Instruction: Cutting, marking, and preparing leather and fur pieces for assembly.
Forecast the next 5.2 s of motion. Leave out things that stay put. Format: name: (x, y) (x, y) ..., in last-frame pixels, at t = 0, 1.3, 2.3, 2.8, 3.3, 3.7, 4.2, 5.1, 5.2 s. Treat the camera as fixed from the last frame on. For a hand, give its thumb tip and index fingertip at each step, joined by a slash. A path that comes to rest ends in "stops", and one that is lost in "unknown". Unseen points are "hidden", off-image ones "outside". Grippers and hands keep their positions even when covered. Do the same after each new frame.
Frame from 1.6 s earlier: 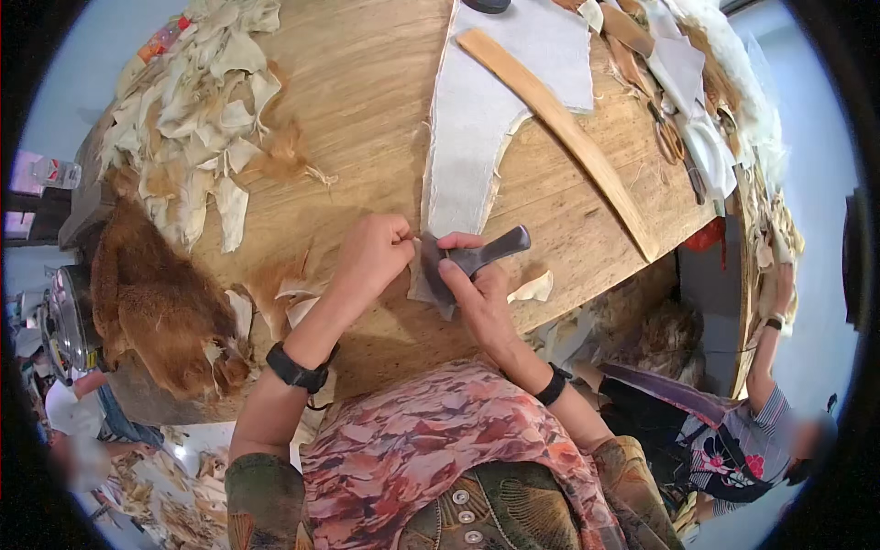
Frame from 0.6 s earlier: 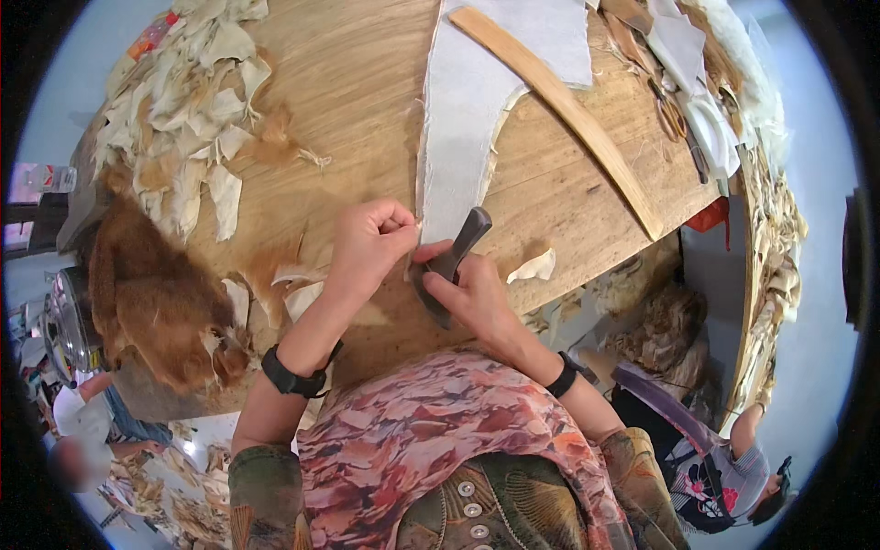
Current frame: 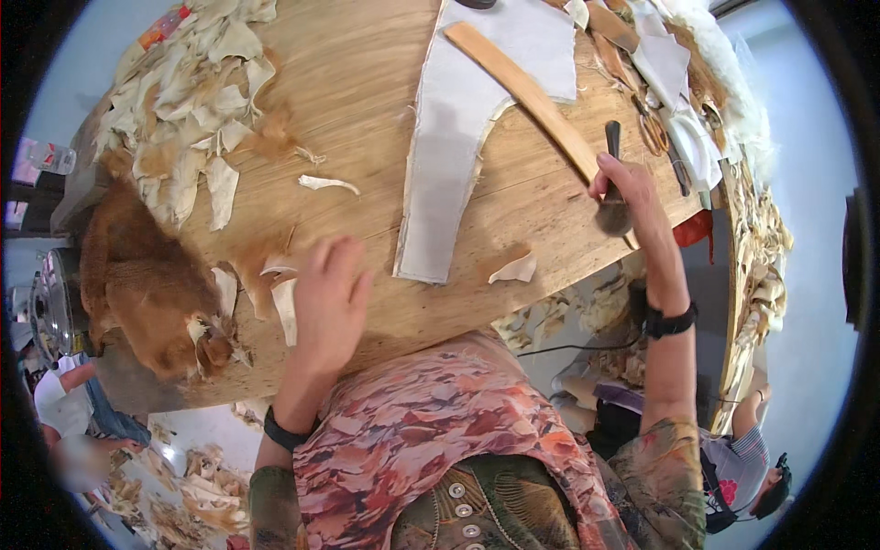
dark fan-bladed leather knife: (613, 192) (603, 102) (417, 223) (420, 218) (419, 242) (424, 245) (403, 268) (446, 217) (446, 220)
long flat wooden ruler: (546, 114) (523, 76) (440, 214) (408, 236) stops
white fabric pattern: (465, 96) (482, 92) stops
left hand: (365, 277)/(356, 243) (360, 191)/(342, 180) (447, 277)/(431, 267) (450, 280)/(436, 273) (455, 284)/(442, 278) (445, 281)/(440, 277) (457, 285)/(453, 282) (454, 264)/(448, 267) (452, 267)/(448, 270)
right hand: (601, 156)/(599, 196) (601, 120)/(597, 87) (439, 243)/(451, 228) (411, 228)/(399, 235) (434, 259)/(433, 251) (450, 256)/(461, 231) (415, 281)/(400, 282) (447, 239)/(428, 241) (449, 245)/(440, 240)

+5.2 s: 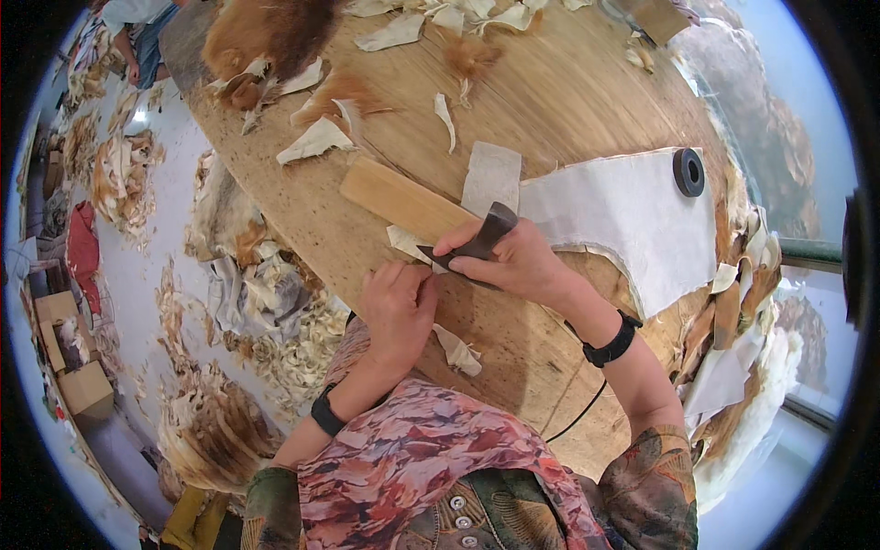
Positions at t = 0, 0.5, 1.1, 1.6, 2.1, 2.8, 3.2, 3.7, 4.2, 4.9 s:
dark fan-bladed leather knife: (477, 245) (467, 242) (463, 247) (464, 248) (533, 228) (636, 220) (644, 251) stops
small cream fur scrap: (457, 351) (457, 351) (457, 351) (457, 351) (457, 351) (457, 351) (463, 343) (531, 342) (528, 342) (628, 325)
triangular fur scrap: (316, 140) (316, 140) (316, 140) (316, 140) (316, 140) (314, 138) (357, 143) (308, 244) hidden hidden
left hand: (432, 281)/(427, 279) (430, 284)/(427, 280) (415, 282)/(411, 283) (425, 297)/(426, 291) (426, 296)/(432, 281) (297, 174)/(296, 155) (344, 179)/(350, 159) (293, 232)/(294, 231) (320, 121)/(316, 102) (333, 119)/(337, 104)
right hand: (453, 264)/(453, 254) (455, 274)/(482, 277) (453, 279)/(455, 270) (456, 274)/(458, 266) (516, 239)/(505, 226) (617, 243)/(633, 225) (467, 350)/(473, 337) (542, 313)/(539, 306) (534, 333)/(534, 331) (516, 350)/(547, 328)

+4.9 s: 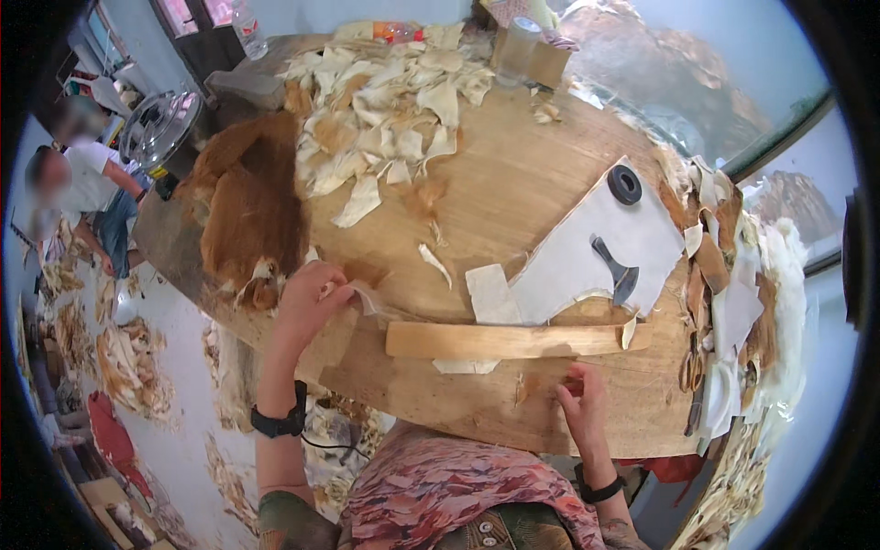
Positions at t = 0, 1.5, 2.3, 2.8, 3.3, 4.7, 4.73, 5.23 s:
small cream fur scrap: (628, 333) (628, 333) (628, 333) (639, 338) (561, 375) (457, 385) stops
brown fur patch: hidden (513, 343) (632, 364) (676, 369) stops
left hand: (344, 295)/(340, 282) (494, 359)/(517, 313) (538, 410)/(542, 396) (548, 398)/(548, 390) (560, 394)/(556, 369) (457, 406)/(463, 388) (457, 405)/(461, 386) (455, 396)/(458, 378)
right hand: (557, 394)/(572, 366) (546, 404)/(584, 358) (667, 364)/(667, 344) (628, 342)/(629, 339) (591, 369)/(586, 366) (482, 380)/(489, 377) (484, 379)/(490, 376) (534, 346)/(533, 322)

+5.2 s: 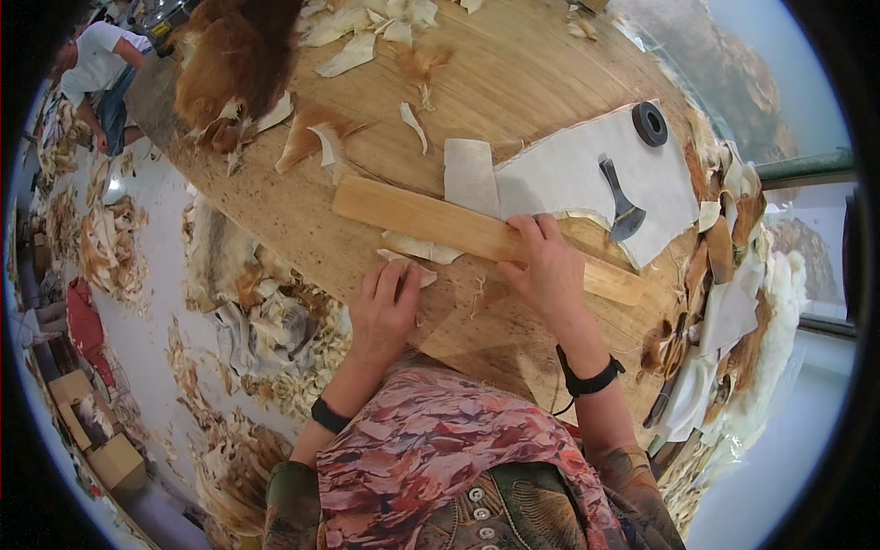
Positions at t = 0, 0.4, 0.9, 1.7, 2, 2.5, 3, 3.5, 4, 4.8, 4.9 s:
long flat wooden ruler: (488, 238) (486, 254) (549, 200) (555, 229) stops
cream patchwork hide panel: (424, 249) (424, 249) (424, 249) (409, 233) (410, 239) (412, 240) (420, 234) (425, 228) (448, 234) stops
small cream fur scrap: (413, 269) (415, 271) (414, 270) (407, 267) (414, 267) (416, 269) (417, 269) (422, 264) (399, 257) (395, 251) (396, 251)
left hand: (406, 291)/(413, 268) (407, 288)/(410, 268) (410, 287)/(412, 268) (414, 288)/(410, 267) (414, 287)/(411, 267) (411, 286)/(412, 265) (415, 285)/(411, 268) (411, 294)/(417, 271) (389, 280)/(393, 264) (385, 270)/(388, 256) (385, 269)/(388, 256)
right hand: (510, 255)/(515, 226) (502, 276)/(508, 238) (554, 238)/(573, 211) (422, 244)/(424, 234) (426, 226)/(428, 218) (425, 235)/(428, 217) (435, 270)/(437, 254) (441, 260)/(439, 251) (658, 300)/(654, 290) (696, 392)/(694, 389) (695, 393)/(693, 390)

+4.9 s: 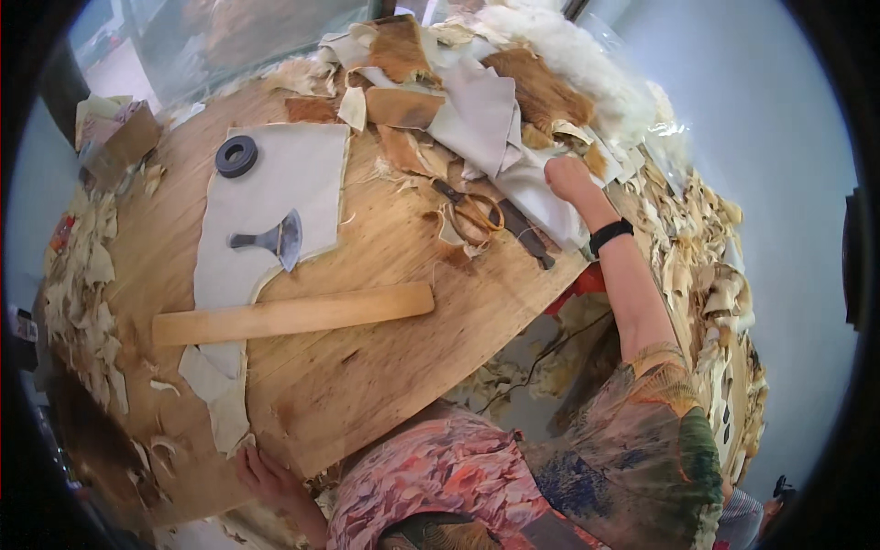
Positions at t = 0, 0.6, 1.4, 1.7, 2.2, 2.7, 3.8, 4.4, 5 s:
brown fur patch: (454, 231) (454, 231) (454, 231) (408, 315) (371, 359) (338, 386) (338, 386) (338, 386) hidden
needle with white thread: hidden (281, 471) (268, 483) (291, 380) (298, 314) hidden (280, 367) (280, 361) (274, 357)
left hand: (257, 456)/(248, 449) (274, 461)/(232, 442) (306, 469)/(277, 435) (274, 465)/(282, 465) (235, 429)/(236, 431) (195, 473)/(183, 465) (260, 437)/(249, 428) (256, 432)/(250, 427) (257, 430)/(249, 427)
right hand: (556, 180)/(553, 181) (296, 474)/(290, 468) (257, 478)/(247, 469) (315, 222)/(304, 222) (454, 94)/(439, 89) (489, 89)/(481, 86) (265, 427)/(256, 411) (260, 422)/(259, 415) (251, 412)/(250, 409)

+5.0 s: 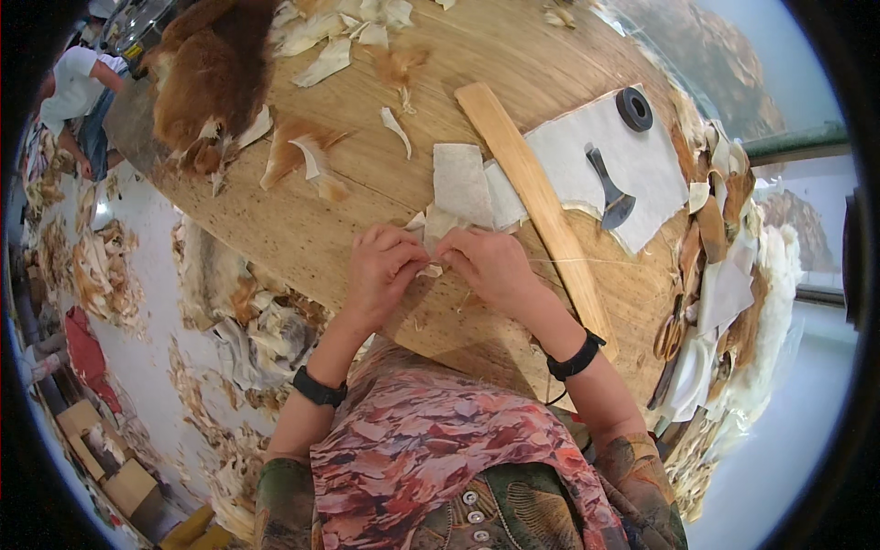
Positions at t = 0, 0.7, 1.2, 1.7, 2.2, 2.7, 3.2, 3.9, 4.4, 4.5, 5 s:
needle with white thread: (543, 261) (541, 259) (543, 260) (543, 259) (541, 259) (543, 260) (542, 260) (467, 245) (538, 253) (520, 256) (543, 251)
left hand: (420, 265)/(421, 257) (422, 267)/(422, 259) (423, 267)/(423, 259) (422, 265)/(421, 257) (420, 265)/(419, 258) (421, 265)/(418, 259) (421, 266)/(420, 258) (420, 266)/(421, 260) (413, 270)/(415, 260) (415, 285)/(421, 270) (416, 304)/(428, 279)
right hand: (450, 255)/(450, 251) (451, 250)/(448, 247) (448, 253)/(448, 247) (437, 271)/(446, 253) (440, 266)/(427, 219) (431, 271)/(424, 222) (432, 275)/(417, 225) (491, 221)/(485, 214) (639, 231)/(635, 229) (577, 248)/(576, 240) (456, 277)/(453, 269)

